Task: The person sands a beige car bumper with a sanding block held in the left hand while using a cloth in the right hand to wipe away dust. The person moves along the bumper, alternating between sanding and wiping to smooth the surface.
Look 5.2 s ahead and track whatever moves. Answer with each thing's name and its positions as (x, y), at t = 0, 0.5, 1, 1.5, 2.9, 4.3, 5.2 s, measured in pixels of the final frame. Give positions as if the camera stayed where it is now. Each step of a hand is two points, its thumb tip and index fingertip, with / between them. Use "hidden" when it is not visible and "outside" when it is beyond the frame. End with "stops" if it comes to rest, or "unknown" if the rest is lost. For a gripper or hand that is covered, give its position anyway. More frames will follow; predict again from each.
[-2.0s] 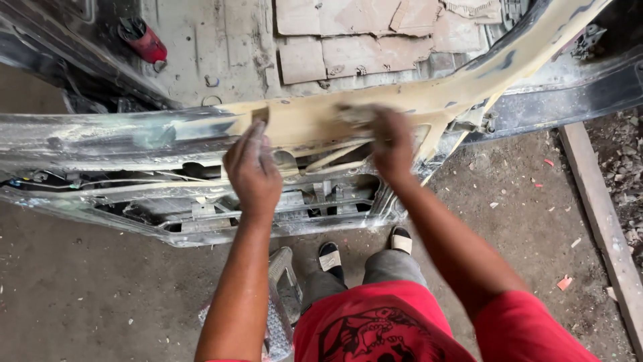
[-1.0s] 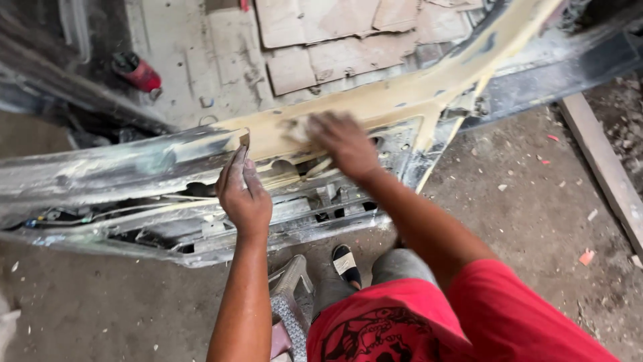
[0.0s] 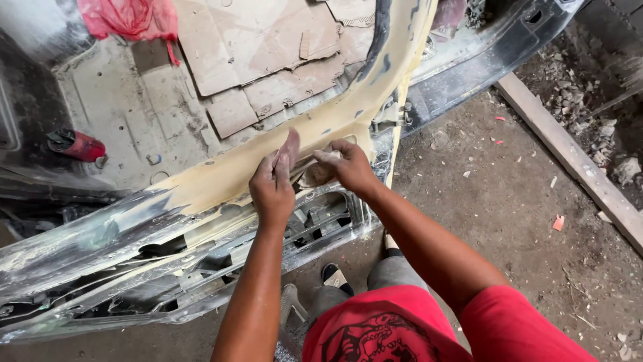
brown sandpaper piece: (290, 147) (341, 135) (352, 146) (382, 103) (386, 59) (391, 48) (387, 56)
crumpled whitish cloth: (323, 165) (365, 149) (335, 134) (348, 112) (341, 111) stops
left hand: (282, 158)/(281, 152) (351, 153)/(352, 153) (348, 155)/(343, 126) (344, 111)/(343, 98) (342, 124)/(340, 101) stops
right hand: (319, 156)/(319, 156) (347, 140)/(352, 145) (367, 154)/(359, 144) (374, 108)/(380, 96) (382, 57)/(398, 61) (385, 55)/(401, 56) (388, 65)/(394, 57)

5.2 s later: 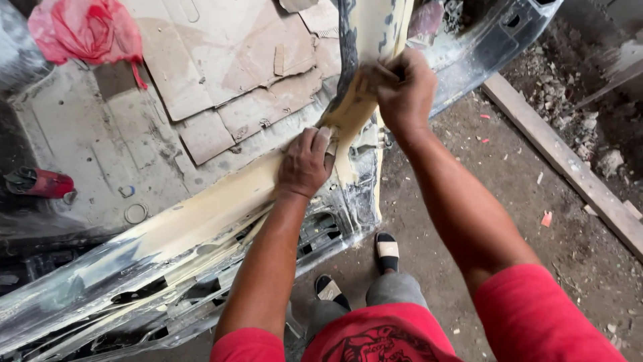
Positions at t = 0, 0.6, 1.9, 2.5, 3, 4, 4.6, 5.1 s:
brown sandpaper piece: (376, 76) (366, 90) (339, 124) (338, 149) (374, 104) (376, 109) (364, 115) (356, 129)
crumpled whitish cloth: (328, 139) (325, 137) (307, 144) (307, 147) stops
left hand: (328, 152)/(326, 130) (328, 153)/(322, 132) (309, 153)/(300, 141) (307, 156)/(299, 144) (306, 156)/(298, 141) (307, 158)/(297, 145) stops
right hand: (377, 85)/(383, 78) (359, 96)/(367, 89) (356, 107)/(359, 116) (338, 146)/(352, 149) (378, 105)/(389, 107) (366, 106)/(382, 111) (355, 118)/(360, 120) (359, 125)/(367, 125)

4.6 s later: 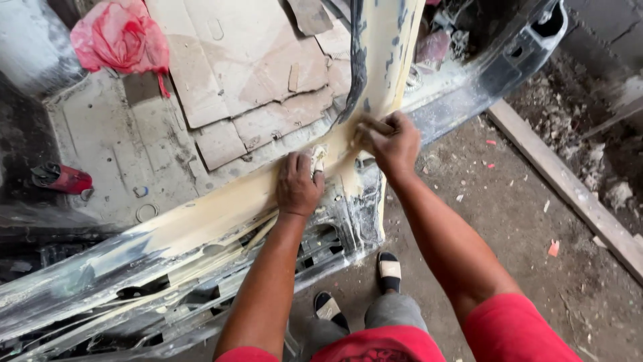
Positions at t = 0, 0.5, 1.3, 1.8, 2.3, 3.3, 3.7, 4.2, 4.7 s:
brown sandpaper piece: (371, 130) (363, 143) (430, 122) (425, 131) (440, 117) (349, 134) (339, 137) (252, 192) (249, 192)
crumpled whitish cloth: (316, 158) (319, 159) (395, 58) (296, 161) (292, 164) (138, 244) (302, 185) (225, 193) (223, 198)
left hand: (315, 171)/(308, 154) (317, 172)/(311, 155) (388, 75)/(392, 51) (306, 171)/(293, 156) (299, 177)/(298, 159) (161, 256)/(144, 247) (301, 201)/(298, 187) (222, 199)/(216, 190) (223, 201)/(219, 193)
right hand: (363, 132)/(367, 134) (367, 139)/(373, 140) (428, 112)/(442, 120) (427, 125)/(434, 127) (444, 115)/(448, 112) (352, 175)/(351, 118) (348, 152)/(339, 137) (260, 208)/(248, 192) (262, 208)/(242, 194)

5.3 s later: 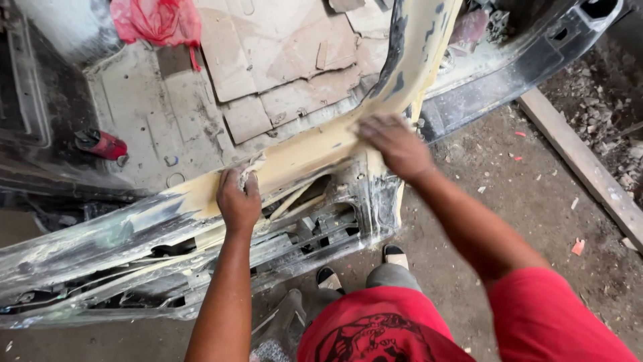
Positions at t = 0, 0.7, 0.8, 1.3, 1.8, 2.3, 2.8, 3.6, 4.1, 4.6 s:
brown sandpaper piece: (368, 131) (334, 152) (367, 127) (356, 136) (335, 153) (324, 155) (315, 160) (346, 143) (353, 136) (348, 134)
crumpled whitish cloth: (248, 169) (247, 168) (247, 169) (248, 168) (247, 169) (247, 170) (245, 169) (220, 179) stops
left hand: (250, 175)/(247, 167) (248, 172)/(243, 165) (247, 174)/(242, 166) (250, 172)/(244, 164) (249, 174)/(244, 165) (249, 173)/(243, 166) (247, 172)/(241, 163) (223, 184)/(214, 177) stops
right hand: (379, 140)/(355, 131) (349, 166)/(323, 156) (382, 136)/(357, 127) (375, 144)/(348, 132) (365, 160)/(331, 155) (340, 157)/(317, 151) (342, 163)/(312, 158) (364, 145)/(343, 140) (361, 146)/(348, 134) (348, 147)/(332, 137)

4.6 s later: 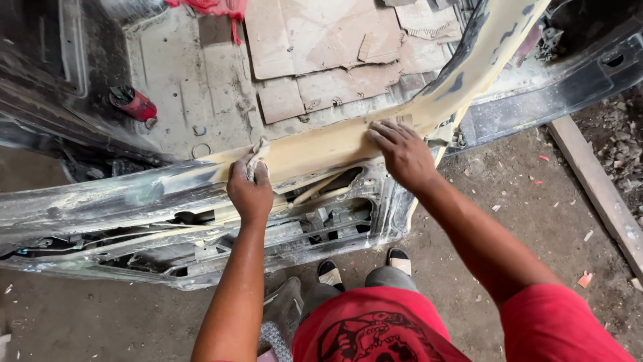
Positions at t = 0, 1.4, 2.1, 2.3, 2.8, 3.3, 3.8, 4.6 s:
brown sandpaper piece: (387, 127) (337, 143) (355, 136) (359, 136) (362, 132) (338, 145) (324, 141) (336, 148)
crumpled whitish cloth: (256, 158) (291, 151) stops
left hand: (258, 163)/(251, 155) (291, 159)/(287, 150) stops
right hand: (385, 139)/(370, 128) (337, 148)/(329, 141) (346, 144)/(338, 134) (357, 143)/(349, 134) (369, 138)/(355, 128) (333, 148)/(326, 143) (328, 158)/(318, 143) (329, 172)/(333, 148)

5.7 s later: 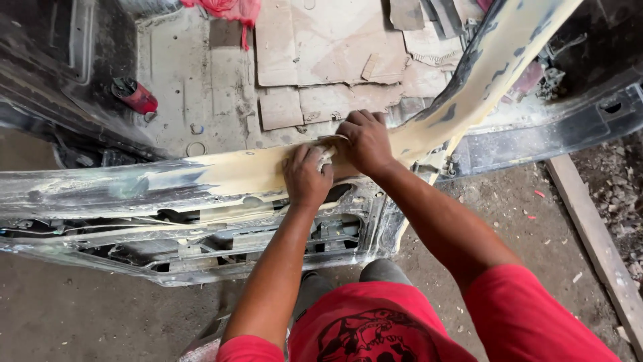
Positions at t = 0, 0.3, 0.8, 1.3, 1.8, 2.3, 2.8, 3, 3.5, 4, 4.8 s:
brown sandpaper piece: (337, 141) (364, 140) (349, 143) (343, 146) (338, 152) (338, 151) (364, 147) (351, 151) (332, 153) (362, 149) (346, 146)
left hand: (325, 163)/(321, 150) (325, 160)/(317, 153) (324, 164)/(317, 154) (320, 165)/(313, 154) (325, 168)/(318, 157) (323, 171)/(316, 160) stops
right hand: (337, 136)/(343, 134) (359, 134)/(370, 134) (344, 137)/(354, 137) (350, 137)/(350, 139) (333, 150)/(341, 145) (332, 147)/(345, 145) (360, 146)/(368, 143) (349, 149)/(357, 146) (325, 150)/(336, 147) (364, 143)/(371, 142) (346, 145)/(356, 141)

